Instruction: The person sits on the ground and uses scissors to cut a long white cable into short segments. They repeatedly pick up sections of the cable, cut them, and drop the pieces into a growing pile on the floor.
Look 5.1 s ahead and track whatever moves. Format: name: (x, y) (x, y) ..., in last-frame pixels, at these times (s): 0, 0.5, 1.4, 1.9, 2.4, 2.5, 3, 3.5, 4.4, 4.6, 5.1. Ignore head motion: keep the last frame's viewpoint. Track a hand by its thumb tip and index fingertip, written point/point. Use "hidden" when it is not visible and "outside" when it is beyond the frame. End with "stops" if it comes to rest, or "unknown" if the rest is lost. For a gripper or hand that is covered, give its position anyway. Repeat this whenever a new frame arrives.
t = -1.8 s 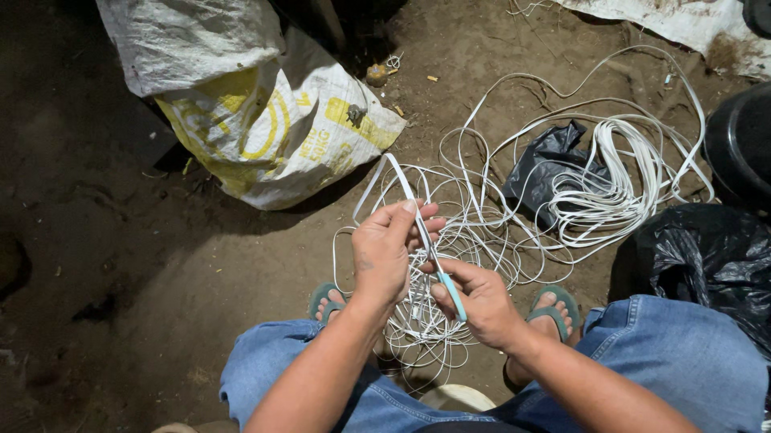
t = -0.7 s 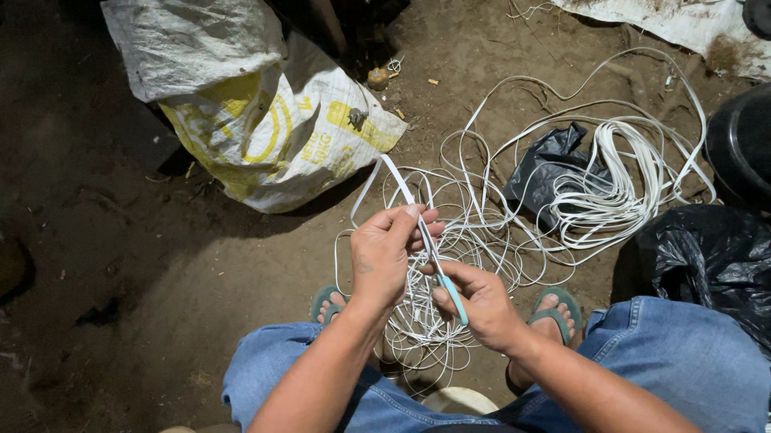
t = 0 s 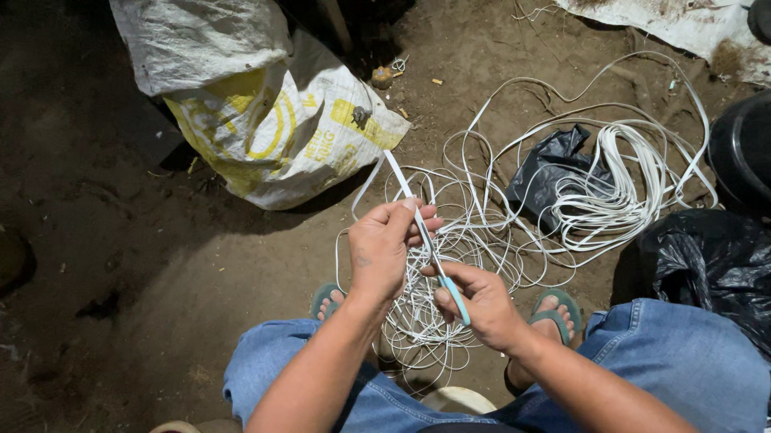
left hand: (408, 203)/(420, 205) (413, 207)/(426, 208) (411, 204)/(424, 206) (414, 209)/(427, 208) (409, 203)/(421, 205) (409, 203)/(422, 206) (413, 208)/(425, 210) (420, 207)/(430, 212) (423, 213)/(435, 215) (413, 205)/(426, 209) (414, 206)/(426, 208)

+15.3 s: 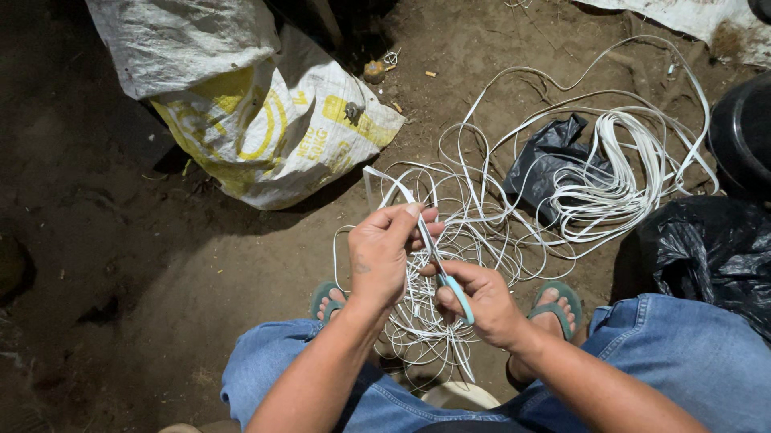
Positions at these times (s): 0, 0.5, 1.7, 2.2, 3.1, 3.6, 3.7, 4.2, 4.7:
scissors with light blue handles: (442, 274) (443, 274) (441, 276) (441, 277) (486, 225) (638, 126) (726, 80) (608, 133) (519, 173)
long flat white cable: (413, 204) (413, 205) (413, 205) (412, 206) (444, 240) (518, 245) (521, 243) (436, 220) (414, 215)
left hand: (410, 208)/(422, 209) (410, 209)/(423, 209) (410, 209)/(423, 210) (410, 210)/(423, 211) (442, 242)/(452, 248) (477, 299)/(484, 302) (478, 300)/(484, 301) (417, 254)/(417, 240) (410, 225)/(416, 205)
right hand: (440, 294)/(424, 274) (440, 292)/(425, 273) (437, 294)/(423, 273) (436, 295)/(422, 274) (493, 219)/(468, 215) (630, 114)/(604, 113) (688, 81)/(669, 80) (598, 48)/(619, 19) (505, 175)/(501, 165)

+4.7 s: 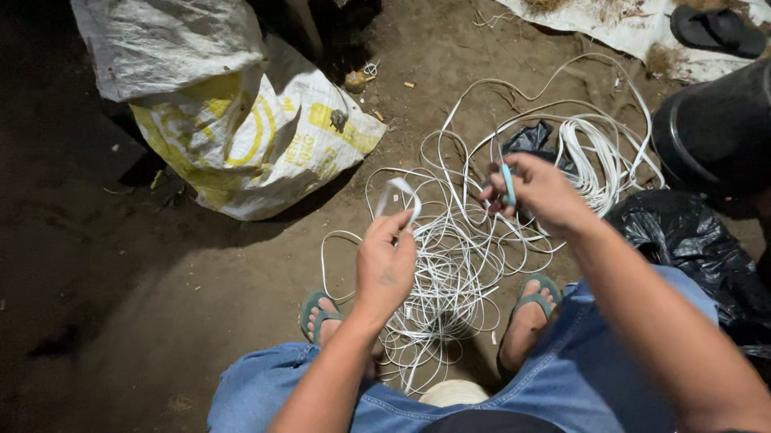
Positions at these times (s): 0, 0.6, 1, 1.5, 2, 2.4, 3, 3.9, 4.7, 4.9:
scissors with light blue handles: (506, 178) (486, 216) (468, 244) (472, 298) (534, 329) (549, 205) (455, 256) (460, 268) (448, 276) (447, 275)
long flat white cable: (412, 219) (464, 261) (445, 238) (419, 226) (405, 194) (486, 220) (423, 226) (406, 210) (409, 205) (414, 208)
left hand: (410, 229)/(413, 210) (457, 271)/(462, 265) (437, 246)/(440, 244) (386, 142)/(396, 151) outside (457, 188)/(454, 203) (420, 216)/(426, 215) (406, 210)/(413, 200) (412, 203)/(416, 210) (416, 206)/(425, 219)
right hand: (494, 179)/(488, 171) (473, 223)/(469, 204) (462, 253)/(459, 229) (470, 313)/(461, 282) (524, 353)/(515, 312) (537, 216)/(540, 189) (444, 272)/(444, 243) (455, 288)/(439, 263) (449, 297)/(429, 275) (447, 296)/(429, 272)

